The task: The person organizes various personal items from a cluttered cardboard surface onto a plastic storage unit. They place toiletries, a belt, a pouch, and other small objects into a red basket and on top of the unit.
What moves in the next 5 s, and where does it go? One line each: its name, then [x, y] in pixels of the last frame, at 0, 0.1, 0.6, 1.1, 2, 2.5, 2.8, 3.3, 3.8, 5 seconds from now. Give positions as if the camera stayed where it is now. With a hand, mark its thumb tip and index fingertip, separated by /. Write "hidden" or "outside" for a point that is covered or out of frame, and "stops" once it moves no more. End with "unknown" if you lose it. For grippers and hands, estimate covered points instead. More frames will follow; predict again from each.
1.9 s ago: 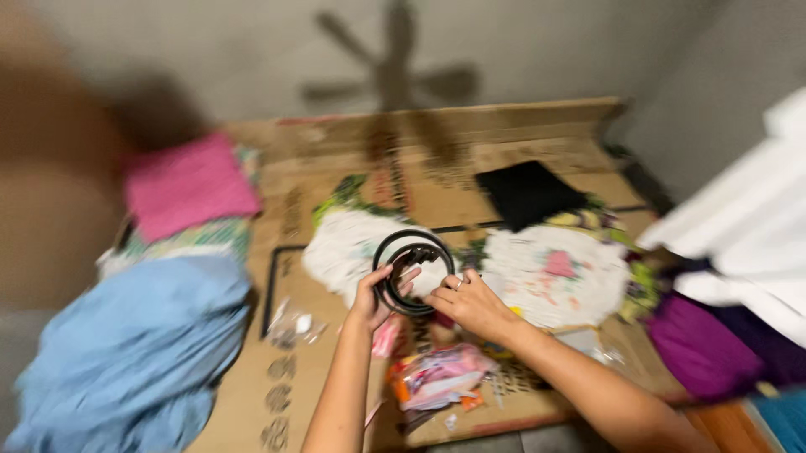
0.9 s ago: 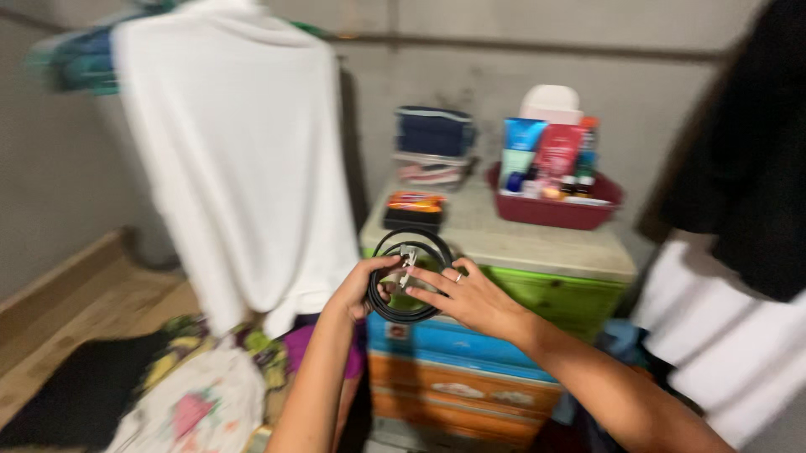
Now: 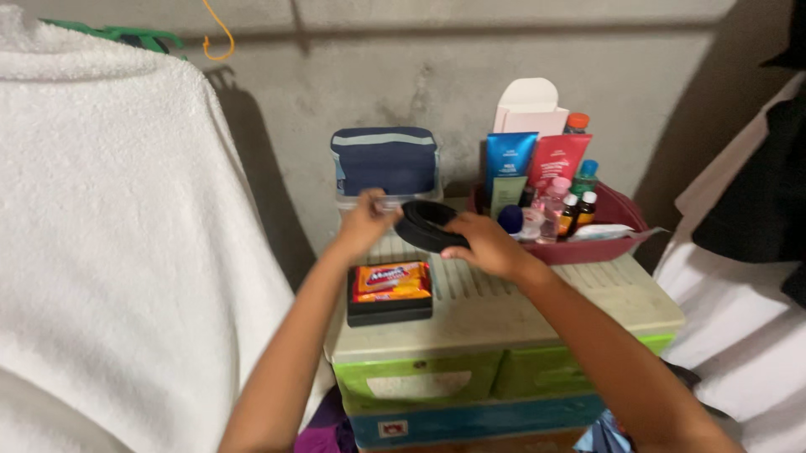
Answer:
coiled black belt: [431, 225] [436, 224] [451, 228] [441, 241] [429, 251] [428, 255] [433, 257] [435, 269] [442, 312] [442, 312]
black case with orange cracker packet on top: [390, 291] [390, 291] [401, 256] [373, 242] [368, 254] [366, 252] [361, 270] stops
left hand: [405, 207]/[386, 189] [416, 237]/[391, 206] [402, 280]/[406, 224] [375, 265]/[378, 210] [343, 228]/[326, 230] [343, 226]/[324, 227] [348, 248]/[310, 226] [320, 362]/[268, 341] outside unknown
right hand: [443, 257]/[445, 233] [441, 252]/[446, 229] [450, 252]/[457, 236] [444, 263]/[446, 248] [439, 274]/[435, 260] [438, 283]/[434, 258] [450, 282]/[443, 263] [456, 315]/[450, 285] outside unknown

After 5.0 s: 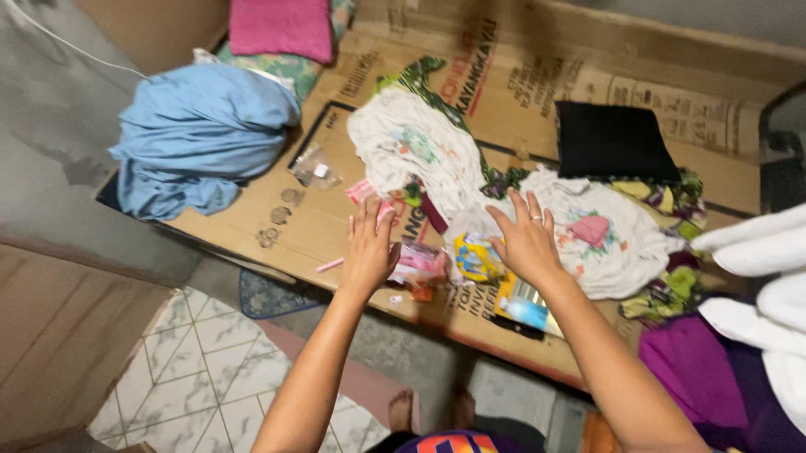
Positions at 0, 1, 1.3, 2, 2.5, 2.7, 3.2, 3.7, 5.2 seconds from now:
yellow-framed mirror: [523, 297] [523, 297] [519, 290] [521, 291] [547, 256] [575, 269] outside hidden hidden
silver metal wristwatch: hidden [449, 282] [444, 283] [445, 277] [483, 248] [535, 225] [758, 387] outside hidden
left hand: [398, 245]/[392, 211] [449, 296]/[447, 293] [440, 287]/[439, 282] [443, 281]/[443, 280] [486, 250]/[482, 245] [527, 218]/[526, 220] [741, 395]/[805, 410] outside unknown
right hand: [492, 242]/[488, 208] [529, 298]/[530, 274] [526, 300]/[536, 277] [531, 305]/[535, 280] [560, 259]/[569, 251] [586, 266]/[596, 259] outside/[763, 449] unknown

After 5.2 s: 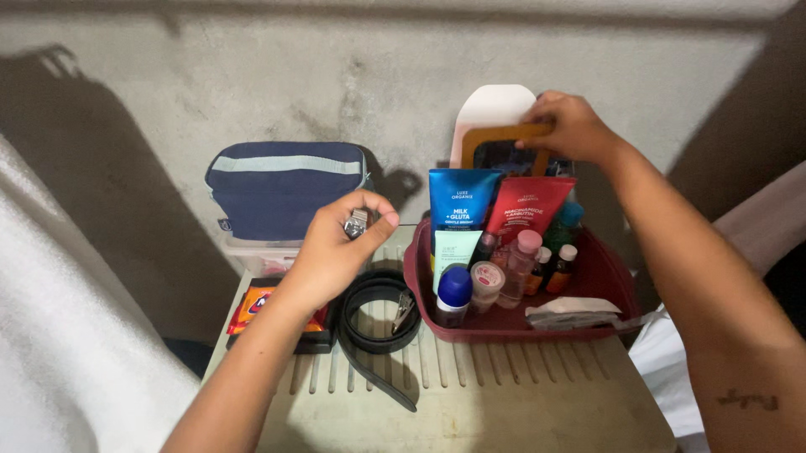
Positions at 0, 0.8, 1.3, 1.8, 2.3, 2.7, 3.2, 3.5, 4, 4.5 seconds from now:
yellow-framed mirror: [506, 154] [477, 165] [472, 176] [472, 176] [472, 176] [472, 176] [472, 176] [472, 176] hidden hidden
silver metal wristwatch: [356, 223] [354, 222] [343, 198] [287, 299] [254, 369] [266, 355] [271, 353] [250, 371] hidden hidden
left hand: [394, 220]/[391, 220] [391, 220]/[387, 221] [363, 193]/[352, 186] [262, 251]/[254, 251] [228, 368]/[224, 361] [221, 362]/[203, 359] [213, 352]/[186, 341] [155, 367]/[148, 374] outside unknown
right hand: [521, 144]/[522, 125] [501, 153]/[500, 142] [463, 220]/[457, 177] [286, 287]/[273, 287] [286, 383]/[277, 373] [320, 366]/[319, 357] [329, 363]/[326, 357] [297, 381]/[300, 374] outside outside

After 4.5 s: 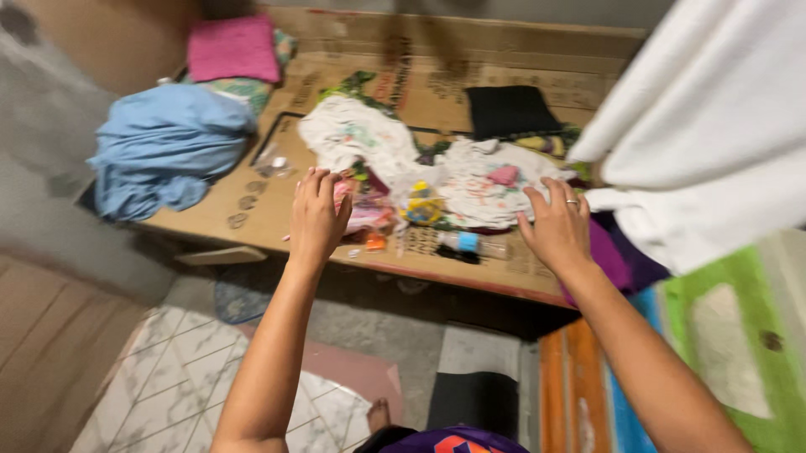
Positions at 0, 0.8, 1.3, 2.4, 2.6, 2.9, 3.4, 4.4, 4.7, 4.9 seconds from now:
small orange and white packet: [375, 242] [375, 242] [375, 242] [375, 242] [375, 242] [375, 242] [375, 242] [379, 223] [381, 188] [406, 179]
flat brown sachet: hidden [336, 228] [336, 228] [350, 221] [371, 219] [377, 227] [378, 221] [365, 193] [346, 169] [378, 156]
left hand: [347, 195]/[338, 175] [314, 235]/[309, 226] [338, 253]/[333, 245] [359, 237]/[351, 234] [385, 233]/[368, 229] [389, 248]/[373, 228] [386, 243]/[373, 225] [376, 215]/[357, 191] [365, 191]/[347, 172] [378, 164]/[382, 168]
right hand: [520, 215]/[527, 189] [387, 225]/[385, 209] [394, 247]/[389, 239] [392, 226]/[380, 215] [389, 224]/[380, 215] [389, 230]/[384, 219] [388, 227]/[390, 223] [375, 215]/[369, 212] [384, 179]/[380, 183] [412, 170]/[407, 172]

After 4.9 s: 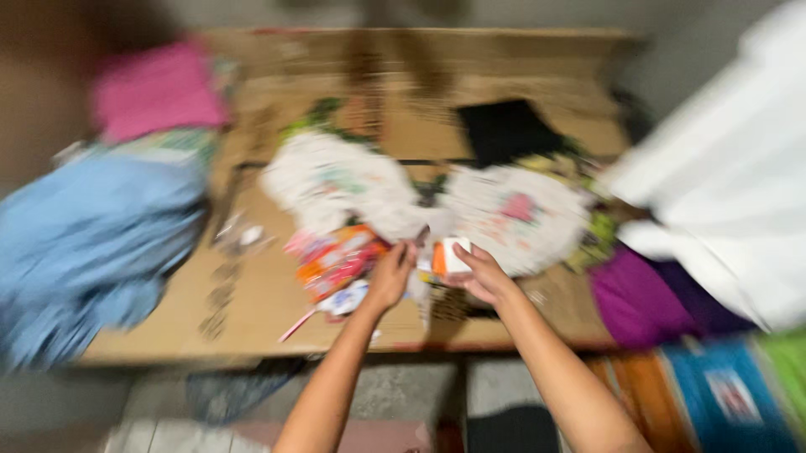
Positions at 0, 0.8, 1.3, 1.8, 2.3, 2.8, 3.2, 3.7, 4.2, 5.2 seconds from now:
small orange and white packet: [451, 257] outside hidden outside outside hidden hidden hidden hidden hidden
flat brown sachet: [417, 242] outside outside outside outside hidden outside outside hidden hidden
left hand: [416, 249]/[416, 247] outside outside outside outside outside outside outside outside [334, 374]/[307, 327]
right hand: [458, 245]/[446, 244] outside outside outside outside outside outside outside unknown

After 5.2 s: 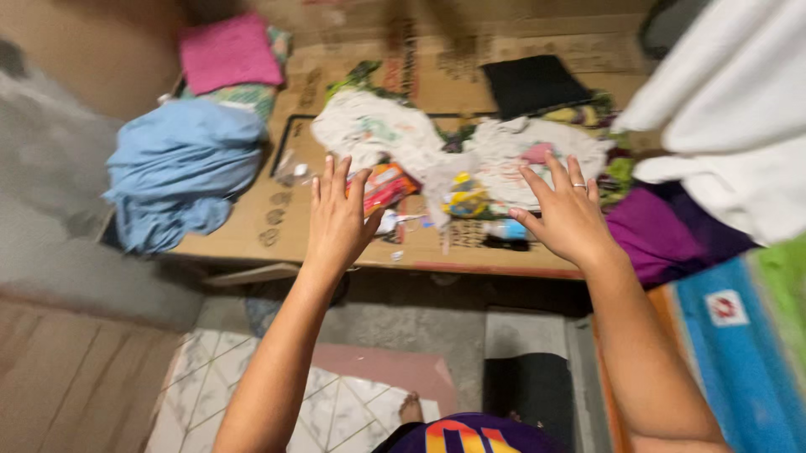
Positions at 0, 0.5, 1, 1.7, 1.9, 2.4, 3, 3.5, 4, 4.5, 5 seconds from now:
black sunglasses: [506, 243] [506, 243] [506, 243] [439, 227] [449, 228] [670, 241] outside outside outside outside outside
left hand: [380, 209]/[366, 170] [394, 235]/[388, 209] [439, 234]/[436, 224] [429, 234]/[427, 223] [434, 236]/[433, 226] [636, 227]/[666, 211] outside outside outside outside outside
right hand: [514, 216]/[523, 168] [477, 235]/[480, 217] [493, 237]/[488, 229] [438, 224]/[439, 224] [460, 225]/[459, 227] [684, 254]/[697, 239] outside outside outside outside outside

